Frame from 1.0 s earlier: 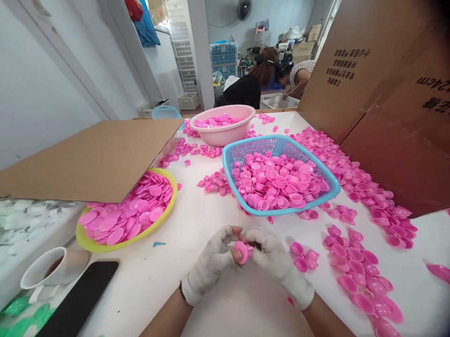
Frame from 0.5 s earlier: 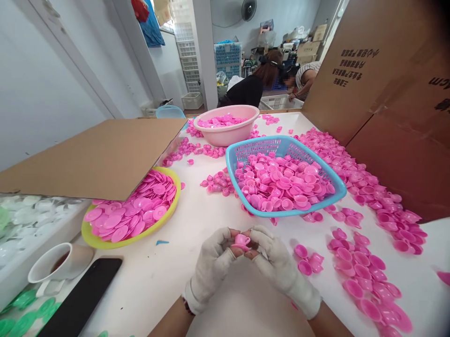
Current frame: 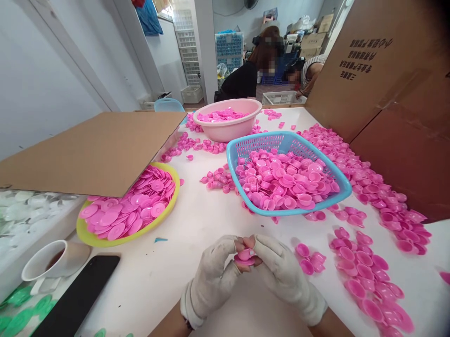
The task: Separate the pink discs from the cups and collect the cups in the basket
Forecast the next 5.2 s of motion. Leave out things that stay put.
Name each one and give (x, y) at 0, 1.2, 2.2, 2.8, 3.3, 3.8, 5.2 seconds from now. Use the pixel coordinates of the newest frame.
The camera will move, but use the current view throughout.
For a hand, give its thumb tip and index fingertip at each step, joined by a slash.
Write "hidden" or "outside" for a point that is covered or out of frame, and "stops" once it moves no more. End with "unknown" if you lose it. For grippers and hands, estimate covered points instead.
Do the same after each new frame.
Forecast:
pink plastic disc: hidden (217, 217) (238, 247) (243, 244) (247, 245) (251, 257) (250, 252)
pink plastic cup: (275, 220) hidden (246, 248) (249, 244) (250, 249) (251, 250) (248, 245)
left hand: (245, 260)/(249, 254) (215, 213)/(214, 208) (237, 246)/(245, 243) (257, 258)/(256, 233) (253, 252)/(257, 239) (252, 257)/(253, 250) (252, 251)/(248, 248)

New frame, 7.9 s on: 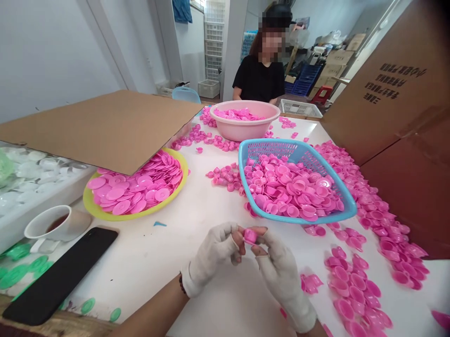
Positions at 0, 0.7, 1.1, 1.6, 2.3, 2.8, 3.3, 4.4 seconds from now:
pink plastic cup: (250, 235) (249, 246) (249, 247) hidden hidden hidden hidden hidden
pink plastic disc: (250, 242) (248, 252) (249, 256) hidden hidden hidden hidden hidden
pink plastic cup: (313, 283) (313, 283) (313, 283) (313, 283) (271, 256) (254, 243) (254, 247) (260, 225)
pink plastic disc: hidden hidden hidden hidden (233, 217) (248, 241) (254, 252) (259, 231)
left hand: (243, 234)/(245, 239) (251, 253)/(257, 240) (250, 255)/(253, 248) (184, 172)/(185, 174) (234, 214)/(233, 212) (257, 254)/(256, 243) (254, 253)/(258, 248) (247, 240)/(246, 216)
right hand: (257, 248)/(252, 234) (260, 255)/(252, 241) (258, 255)/(249, 242) (316, 227)/(314, 215) (282, 258)/(275, 264) (263, 248)/(259, 252) (256, 251)/(253, 250) (267, 237)/(265, 221)

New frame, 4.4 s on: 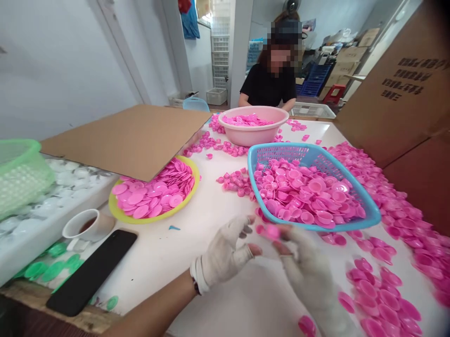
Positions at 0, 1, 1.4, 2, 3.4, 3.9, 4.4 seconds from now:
pink plastic cup: (260, 229) (256, 239) (254, 239) (262, 247) (258, 245) (264, 247) (262, 252)
pink plastic disc: hidden hidden (224, 211) (256, 241) (252, 245) (256, 249) (257, 260)
left hand: (258, 245)/(257, 220) (183, 188)/(183, 191) (222, 202)/(217, 209) (252, 237)/(253, 235) (257, 240)/(251, 235) (262, 253)/(256, 243) (265, 263)/(259, 250)
right hand: (279, 243)/(276, 226) (266, 247)/(257, 247) (260, 244)/(255, 246) (261, 246)/(259, 252) (264, 250)/(263, 256) (265, 256)/(267, 258) (256, 270)/(264, 262)

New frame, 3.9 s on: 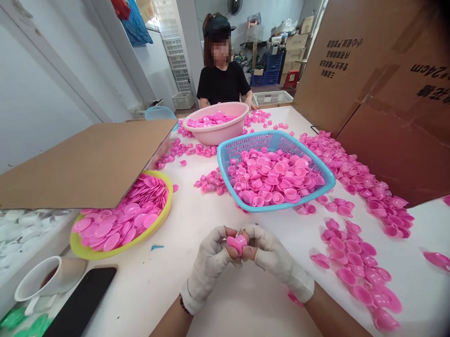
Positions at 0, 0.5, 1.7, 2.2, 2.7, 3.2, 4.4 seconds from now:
pink plastic cup: (240, 241) (240, 247) (236, 246) (246, 215) hidden hidden hidden
pink plastic disc: (234, 245) (238, 255) (236, 253) (246, 220) hidden hidden hidden
pink plastic cup: (321, 260) (321, 260) (321, 260) (320, 258) (320, 257) (244, 239) (244, 236)
pink plastic disc: hidden hidden hidden hidden hidden (241, 230) (243, 244)
left hand: (240, 247)/(236, 238) (243, 256)/(238, 245) (238, 252)/(235, 244) (206, 228)/(207, 215) (155, 208)/(156, 207) (239, 232)/(243, 235) (235, 239)/(237, 235)
right hand: (242, 249)/(246, 250) (240, 264)/(246, 254) (241, 252)/(238, 251) (251, 222)/(245, 217) (338, 263)/(325, 261) (248, 237)/(249, 242) (249, 247)/(239, 236)

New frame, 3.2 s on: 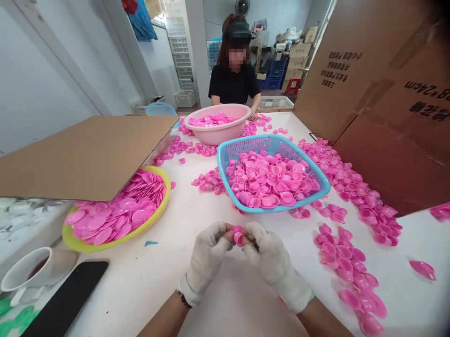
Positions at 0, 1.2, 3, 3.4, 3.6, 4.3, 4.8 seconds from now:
pink plastic disc: (237, 229) (238, 243) hidden hidden hidden hidden hidden
pink plastic cup: (286, 296) (286, 296) (229, 266) (232, 262) (234, 248) (239, 240) (241, 247)
pink plastic disc: hidden hidden hidden hidden (188, 209) (237, 237) (240, 241)
left hand: (234, 232)/(238, 234) (230, 238)/(232, 234) (146, 201)/(147, 205) unknown
right hand: (243, 237)/(244, 242) (244, 246)/(235, 236) (239, 263)/(233, 270) (242, 259)/(235, 265) (240, 248)/(238, 253) (247, 246)/(243, 246) (244, 246)/(241, 248)

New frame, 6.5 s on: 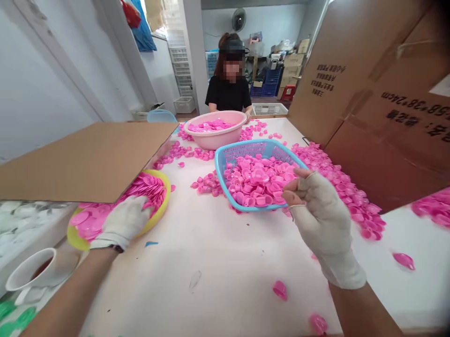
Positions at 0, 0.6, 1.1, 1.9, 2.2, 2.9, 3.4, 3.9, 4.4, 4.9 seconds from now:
pink plastic disc: hidden (214, 222) (228, 235) (232, 244) (234, 247) (237, 255) hidden hidden hidden hidden
pink plastic cup: hidden hidden (234, 236) (236, 238) (237, 241) (236, 249) hidden hidden hidden hidden
pink plastic cup: (280, 290) (280, 290) (280, 290) (280, 290) (280, 290) (280, 290) (280, 290) (253, 267) (234, 235) (236, 235)
pink plastic disc: hidden hidden hidden hidden hidden hidden hidden (174, 206) (232, 227) (232, 234)
left hand: (156, 203)/(148, 207) (214, 217)/(214, 217) (231, 234)/(226, 236) (230, 241)/(227, 240) (233, 245)/(237, 234) (236, 250)/(237, 245) (161, 202)/(159, 199) (174, 206)/(172, 205) (227, 230)/(230, 234) (235, 247)/(230, 234)
right hand: (287, 192)/(291, 171) (276, 218)/(269, 215) (236, 233)/(236, 246) (240, 243)/(241, 255) (234, 252)/(237, 251) (238, 255)/(234, 257) (274, 223)/(272, 217) (265, 268)/(260, 276) (238, 235)/(238, 239) (240, 235)/(239, 227)

